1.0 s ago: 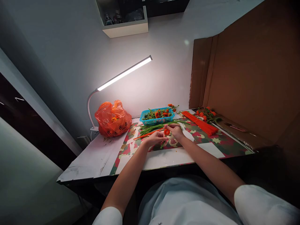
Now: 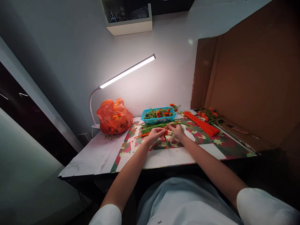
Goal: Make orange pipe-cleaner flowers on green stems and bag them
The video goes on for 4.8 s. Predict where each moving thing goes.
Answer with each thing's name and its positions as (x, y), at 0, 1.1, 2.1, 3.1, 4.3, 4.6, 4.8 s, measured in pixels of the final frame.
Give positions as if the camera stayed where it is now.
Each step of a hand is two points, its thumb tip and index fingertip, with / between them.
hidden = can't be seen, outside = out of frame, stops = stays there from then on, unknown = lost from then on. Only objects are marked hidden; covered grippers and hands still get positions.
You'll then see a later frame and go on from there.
orange pipe-cleaner flower on green stem: (166, 133) (167, 133) (164, 135) (157, 127) (162, 127) (162, 126) (164, 131)
left hand: (166, 130)/(167, 133) (168, 132)/(167, 135) (166, 130)/(166, 133) (153, 122)/(154, 121) (164, 129)/(162, 127) stops

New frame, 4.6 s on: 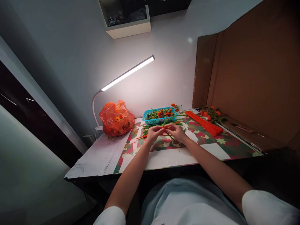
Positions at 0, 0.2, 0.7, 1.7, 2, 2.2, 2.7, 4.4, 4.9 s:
left hand: (165, 129)/(165, 129) (166, 130)/(166, 129) (167, 133)/(166, 133) (162, 126)/(163, 125) stops
right hand: (165, 130)/(164, 127) (166, 129)/(165, 129) (166, 132)/(165, 133) (166, 127)/(165, 125) (166, 127)/(166, 128) (167, 126)/(166, 127) (168, 124)/(166, 124) (171, 122)/(169, 121) (171, 121)/(169, 121)

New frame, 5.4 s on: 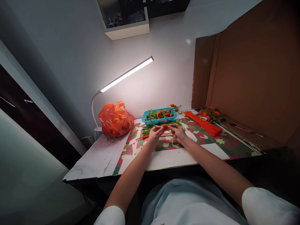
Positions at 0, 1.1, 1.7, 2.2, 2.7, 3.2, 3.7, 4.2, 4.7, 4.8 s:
orange pipe-cleaner flower on green stem: (164, 127) (166, 128) (163, 130) (162, 133) (164, 132) (164, 133) (165, 134) (166, 132) stops
right hand: (169, 123)/(167, 122) (165, 129)/(168, 128) (165, 129)/(165, 129) (163, 131)/(162, 131) (165, 131)/(164, 130) (166, 133)/(163, 132) (165, 132)/(165, 131) (166, 131)/(164, 131) (165, 130)/(166, 130) (166, 129)/(167, 130)

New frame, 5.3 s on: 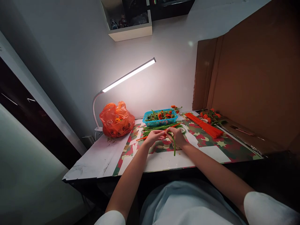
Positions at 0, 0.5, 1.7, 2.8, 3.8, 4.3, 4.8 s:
orange pipe-cleaner flower on green stem: (168, 134) (168, 132) (165, 128) (165, 127) (166, 131) (166, 132) (165, 129)
left hand: (166, 132)/(167, 133) (169, 134)/(168, 131) (163, 128)/(164, 128) (165, 129)/(163, 127) (163, 129)/(164, 128) (164, 130)/(166, 129) (163, 128)/(166, 130)
right hand: (166, 134)/(167, 135) (168, 128)/(166, 127) stops

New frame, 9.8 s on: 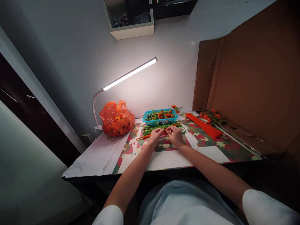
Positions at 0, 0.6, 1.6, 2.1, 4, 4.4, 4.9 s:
right hand: (168, 131)/(167, 132) (165, 128)/(165, 125) (165, 130)/(164, 131) (166, 130)/(164, 132) (166, 130)/(165, 132) (165, 129)/(166, 131) (165, 129)/(165, 128)

